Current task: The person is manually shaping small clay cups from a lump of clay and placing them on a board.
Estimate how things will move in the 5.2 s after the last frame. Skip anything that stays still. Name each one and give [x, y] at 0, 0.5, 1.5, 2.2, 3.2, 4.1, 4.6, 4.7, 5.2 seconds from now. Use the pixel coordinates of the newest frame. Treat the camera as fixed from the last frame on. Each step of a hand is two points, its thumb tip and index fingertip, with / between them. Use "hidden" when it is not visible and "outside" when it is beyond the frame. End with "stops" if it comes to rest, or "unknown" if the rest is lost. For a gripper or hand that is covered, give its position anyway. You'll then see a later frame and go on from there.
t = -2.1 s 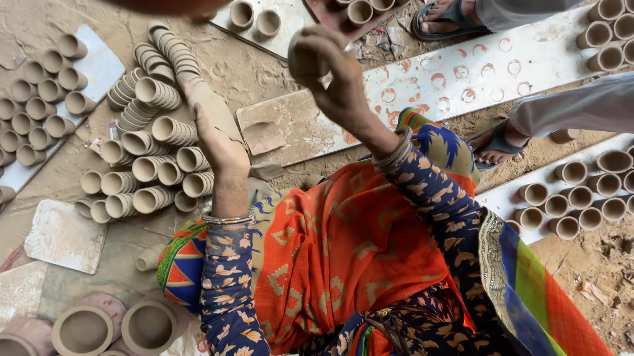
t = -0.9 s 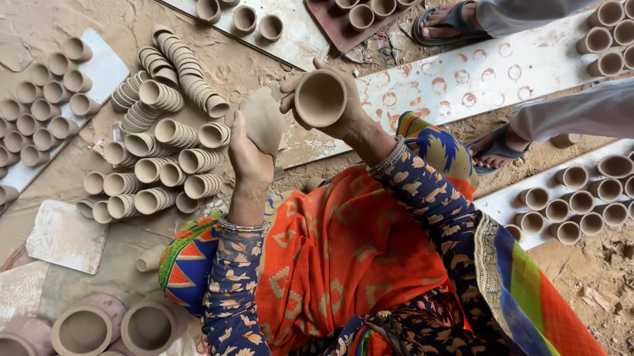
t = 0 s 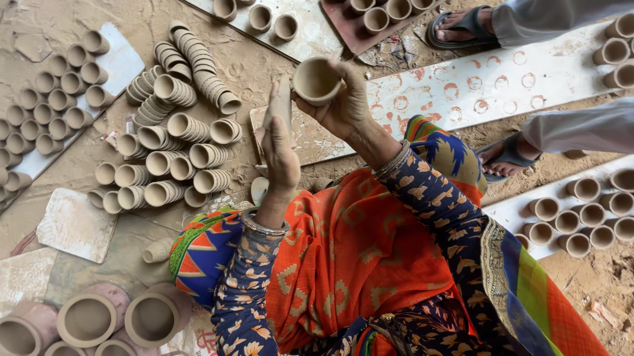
small patterned clay cup: [317, 81] [314, 95] [322, 94] [321, 92] [320, 103] [308, 113] [295, 113] [297, 114] [301, 109]
piece of sandpaper: [281, 107] [287, 111] [295, 132] [318, 137] [309, 143] [268, 120] [262, 118] stops
left hand: [272, 117]/[272, 83] [280, 118]/[282, 85] [304, 138]/[292, 102] [327, 138]/[316, 106] [318, 140]/[305, 110] [253, 124]/[261, 95] [246, 122]/[261, 93] stops
right hand: [338, 61]/[310, 63] [331, 73]/[312, 83] [337, 79]/[320, 74] [339, 77]/[324, 84] [333, 85]/[314, 95] [317, 94]/[292, 104] [311, 88]/[287, 102] [313, 87]/[289, 100] [318, 81]/[292, 95]

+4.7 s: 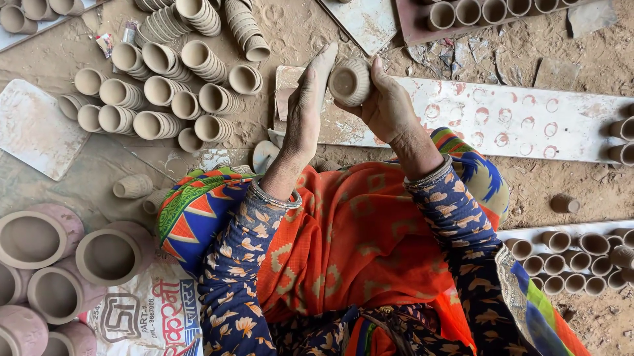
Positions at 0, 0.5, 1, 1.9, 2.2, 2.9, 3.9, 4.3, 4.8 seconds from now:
small patterned clay cup: [351, 81] [356, 78] [360, 88] [344, 74] [354, 70] [350, 70] [336, 85] [333, 96] [334, 97]
piece of sandpaper: [322, 71] [325, 70] [320, 69] [317, 66] [329, 99] [338, 88] [323, 93] [315, 84] [323, 94]
left hand: [308, 69]/[328, 45] [309, 69]/[331, 44] [301, 65]/[324, 43] [303, 61]/[322, 37] [341, 99]/[334, 57] [345, 89]/[335, 54] [330, 93]/[322, 63] [324, 84]/[321, 58] [331, 94]/[321, 60]
right hand: [381, 59]/[348, 63] [388, 54]/[351, 59] [384, 55]/[357, 66] [344, 104]/[342, 83] [349, 95]/[346, 80] [342, 90]/[345, 88] [332, 102]/[339, 105] [330, 111]/[330, 106] [332, 106]/[328, 102]

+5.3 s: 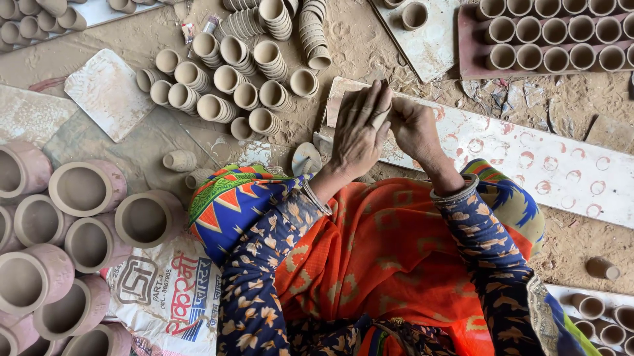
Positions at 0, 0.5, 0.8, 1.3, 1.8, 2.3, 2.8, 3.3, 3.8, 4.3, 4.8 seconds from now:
small patterned clay cup: [385, 108] [386, 108] [378, 114] [375, 108] [383, 115] [379, 111] [383, 110] [386, 109] [384, 112] [382, 116] [380, 119]
piece of sandpaper: [380, 117] [370, 97] [375, 87] [378, 85] [368, 90] [378, 89] [377, 102] [368, 93] [380, 105] [393, 118] [384, 99]
left hand: [388, 120]/[388, 85] [378, 101]/[374, 78] [367, 87]/[379, 68] [355, 82]/[377, 71] [372, 92]/[372, 68] [364, 88]/[382, 87] [385, 102]/[379, 71] [375, 98]/[374, 74] [389, 110]/[387, 83] [400, 128]/[396, 97] [366, 93]/[388, 98]
right hand: [386, 114]/[381, 105] [374, 122]/[379, 113] [374, 129]/[375, 114] [374, 130]/[372, 116] [374, 130]/[375, 119] [375, 131]/[376, 115] [378, 126]/[379, 117] [375, 128]/[377, 117] [385, 126]/[388, 125] [385, 118]/[385, 110] [381, 140]/[380, 126]

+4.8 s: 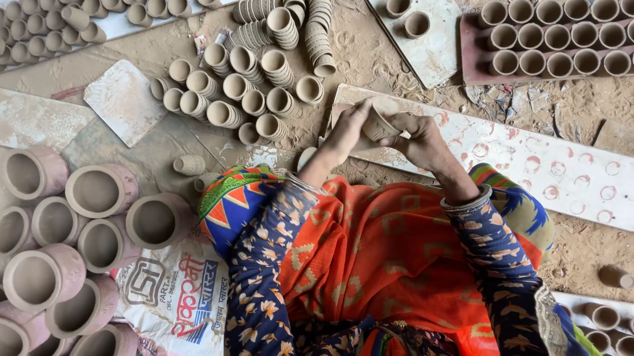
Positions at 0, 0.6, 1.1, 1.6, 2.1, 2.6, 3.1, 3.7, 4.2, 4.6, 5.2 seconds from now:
small patterned clay cup: [379, 124] [390, 119] [375, 114] [383, 108] [396, 99] [396, 96] [377, 101] [369, 126] [380, 111] [392, 115] [393, 116]
piece of sandpaper: [383, 105] [378, 109] [352, 96] [361, 111] [358, 93] [364, 94] [355, 93] [374, 88] [349, 82] [371, 114] [393, 132]
left hand: [366, 99]/[388, 103] [387, 119]/[380, 86] [333, 86]/[351, 75] [347, 87]/[371, 82] [342, 87]/[360, 69] [349, 88]/[373, 70] [339, 84]/[367, 68] [344, 92]/[368, 93] [344, 98]/[356, 65] [384, 122]/[382, 81] [416, 154]/[400, 94]
right hand: [381, 144]/[380, 130] [384, 128]/[383, 123] [382, 138]/[380, 127] [387, 127]/[384, 110] [426, 94]/[410, 88] [423, 95]/[406, 85] [377, 128]/[376, 118] [367, 147]/[393, 99] [368, 141]/[394, 89] [383, 122]/[395, 102] [415, 98]/[391, 114]

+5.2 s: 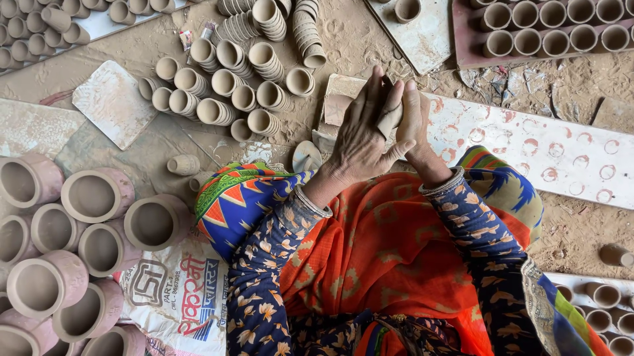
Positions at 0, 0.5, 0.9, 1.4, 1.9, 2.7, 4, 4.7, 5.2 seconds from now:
small patterned clay cup: [390, 104] [391, 105] [384, 114] [378, 134] [376, 139] [373, 148] [181, 216] [223, 189] [223, 189]
piece of sandpaper: [390, 120] [375, 111] [367, 118] [364, 107] [376, 119] [369, 108] [171, 247] [233, 214] [185, 215]
left hand: [414, 141]/[397, 80] [398, 117]/[380, 76] [392, 119]/[382, 82] [376, 96]/[388, 84] [394, 118]/[402, 95] [372, 94]/[390, 99] [181, 236]/[181, 226] [249, 210]/[238, 205] [202, 205]/[196, 195]
right hand: [412, 83]/[388, 102] [403, 94]/[386, 95] [407, 98]/[387, 101] [421, 127]/[421, 110] [393, 123]/[380, 117] [390, 129]/[370, 130] [391, 111]/[390, 111] [393, 120]/[395, 119] [421, 131]/[422, 129]

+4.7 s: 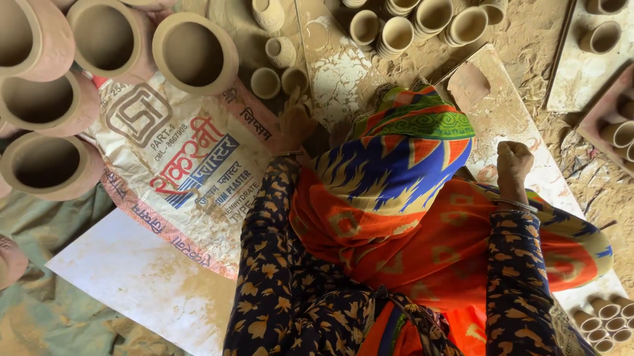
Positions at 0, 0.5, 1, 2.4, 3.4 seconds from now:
piece of sandpaper: [294, 101] [294, 77] hidden [580, 143] [418, 54]
long white board with red ring marks: [545, 188] [545, 188] [545, 188] [545, 188] [509, 217]
left hand: [314, 110]/[305, 96] [318, 82]/[319, 66] [286, 25]/[313, 19] [613, 144]/[566, 111] [414, 71]/[413, 65]
right hand: [503, 143]/[503, 143] [512, 171]/[512, 170] [543, 204]/[538, 207] [501, 237]/[501, 235] [474, 234]/[468, 231]

